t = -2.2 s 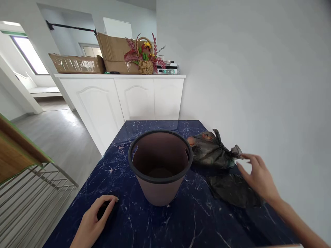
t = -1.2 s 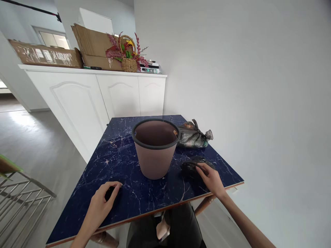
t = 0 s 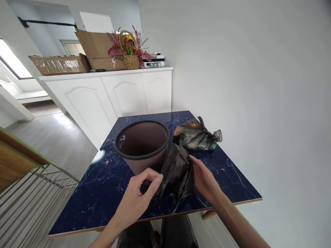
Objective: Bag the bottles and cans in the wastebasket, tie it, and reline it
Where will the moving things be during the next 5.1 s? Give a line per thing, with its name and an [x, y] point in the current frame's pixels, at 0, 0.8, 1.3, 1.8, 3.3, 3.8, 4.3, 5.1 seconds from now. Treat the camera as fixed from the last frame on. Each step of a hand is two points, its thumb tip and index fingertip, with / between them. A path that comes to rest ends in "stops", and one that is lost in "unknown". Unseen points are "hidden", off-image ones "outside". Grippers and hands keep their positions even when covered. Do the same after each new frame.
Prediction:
new black bin liner: [176, 172] [162, 205] [152, 236] outside outside [93, 177] [124, 182] [124, 152]
left hand: [161, 176]/[161, 187] [151, 190]/[150, 199] [113, 205]/[114, 214] [127, 244]/outside unknown
right hand: [191, 156]/[181, 155] [177, 210]/[171, 220] outside outside/[152, 236] unknown

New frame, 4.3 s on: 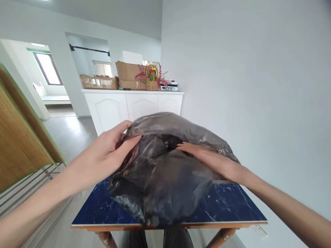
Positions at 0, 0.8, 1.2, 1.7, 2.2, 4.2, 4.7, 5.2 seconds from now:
mauve plastic wastebasket: [168, 155] [168, 155] [168, 155] [168, 155] [168, 155] [235, 177] stops
new black bin liner: [168, 167] [157, 154] [154, 164] [156, 161] [160, 160] [238, 168] stops
left hand: [144, 135]/[141, 140] [143, 132]/[141, 132] [141, 132]/[137, 126] [146, 136]/[142, 139] [145, 152]/[143, 152] [144, 189]/[144, 178] [143, 189]/[144, 179] [142, 190]/[144, 180]
right hand: [189, 158]/[176, 147] [166, 148]/[156, 150] [176, 174]/[163, 145] [187, 143]/[182, 135] [182, 138]/[177, 144] [241, 200]/[257, 181] [209, 208]/[202, 206] [184, 170]/[181, 165]

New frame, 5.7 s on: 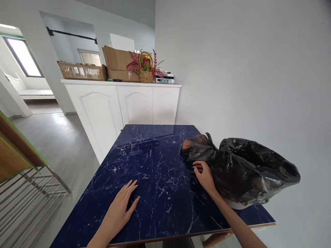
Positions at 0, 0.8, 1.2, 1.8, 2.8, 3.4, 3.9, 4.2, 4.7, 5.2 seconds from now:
used black trash bag: [197, 149] [199, 150] [196, 148] [189, 147] [178, 147] [176, 153] [170, 161] [166, 168] [160, 175] [159, 186]
left hand: [138, 200]/[139, 185] [139, 199]/[140, 186] [139, 198]/[140, 185] [138, 198]/[140, 184] [165, 149]/[169, 146] [166, 157]/[167, 157] [148, 154]/[148, 153] [152, 160]/[152, 157] [157, 191]/[158, 191] [139, 201]/[136, 207]
right hand: [195, 166]/[194, 165] [201, 163]/[208, 153] [186, 159]/[188, 148] [199, 153]/[199, 150] [172, 167]/[169, 161] [173, 164]/[173, 161] [182, 180]/[176, 172] [174, 192]/[171, 192] [171, 200]/[158, 194] [165, 232]/[161, 230]

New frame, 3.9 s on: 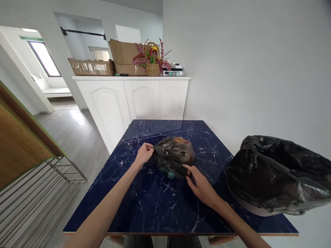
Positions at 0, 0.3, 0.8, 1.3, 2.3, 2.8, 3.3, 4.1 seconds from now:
used black trash bag: [174, 156] [169, 163] [166, 168] [165, 178] [174, 169] [176, 169] [174, 169] [137, 191]
left hand: [151, 149]/[152, 147] [156, 154]/[155, 152] [159, 186]/[161, 186] [141, 194]/[139, 199] [178, 191]/[169, 168] [171, 192]/[172, 187] [160, 188]/[163, 165] [100, 157]/[89, 146]
right hand: [186, 176]/[180, 168] [177, 188]/[174, 188] [173, 197]/[159, 190] [166, 227]/[163, 225] [185, 189]/[180, 174] [191, 174]/[192, 178] [177, 194]/[179, 200] [200, 187]/[198, 185]

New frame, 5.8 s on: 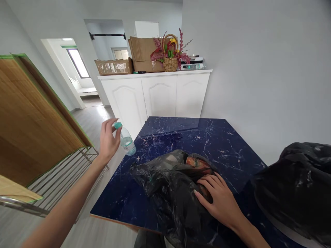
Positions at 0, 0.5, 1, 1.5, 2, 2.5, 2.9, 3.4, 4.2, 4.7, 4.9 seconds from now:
used black trash bag: [176, 192] [177, 194] [180, 194] [180, 193] [181, 191] [181, 192] [181, 193] [182, 197] [179, 195] [179, 194] [177, 192]
clear bottle with teal cap: hidden hidden hidden hidden hidden hidden hidden [98, 162] [124, 148] stops
left hand: [122, 127]/[118, 119] [134, 131]/[125, 121] [117, 143]/[109, 136] [153, 203]/[159, 187] [146, 164]/[147, 157] [151, 179]/[156, 170] [152, 177]/[154, 172] [79, 153]/[76, 151] [123, 137]/[116, 135] [141, 188]/[140, 187] [165, 220]/[170, 221]
right hand: [196, 193]/[195, 185] [207, 193]/[202, 181] [217, 194]/[213, 183] [217, 193]/[215, 182] [216, 191]/[214, 181] [216, 192]/[214, 181] [215, 191]/[212, 180] [215, 192]/[213, 182] [215, 192]/[212, 181] [186, 212]/[189, 196] [193, 202]/[194, 207]

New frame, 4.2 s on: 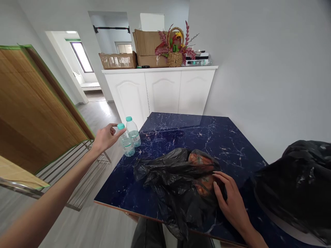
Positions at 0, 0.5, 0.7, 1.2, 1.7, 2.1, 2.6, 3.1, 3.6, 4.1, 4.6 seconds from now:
used black trash bag: [178, 187] [178, 186] [177, 184] [182, 175] [188, 174] [189, 171] [196, 178] [191, 181] [189, 182] [193, 179] [200, 171]
orange soda can: hidden hidden hidden hidden [198, 181] [201, 187] [154, 180] [118, 161] [120, 156] stops
left hand: [125, 129]/[119, 127] [142, 177]/[142, 177] [165, 208]/[169, 209] [173, 175]/[194, 161] [178, 193]/[188, 189] [205, 189]/[208, 180] [156, 201]/[154, 171] [123, 160]/[111, 146] [126, 162]/[109, 148] [192, 169]/[195, 160] [196, 172]/[201, 156]
right hand: [214, 185]/[212, 175] [185, 202]/[188, 188] [192, 193]/[193, 198] [190, 186]/[198, 172] [228, 192]/[228, 196] [231, 199]/[233, 203] [235, 189]/[234, 191] [229, 196]/[229, 197] [229, 195]/[228, 198] [234, 197]/[233, 203] [242, 181]/[238, 184]

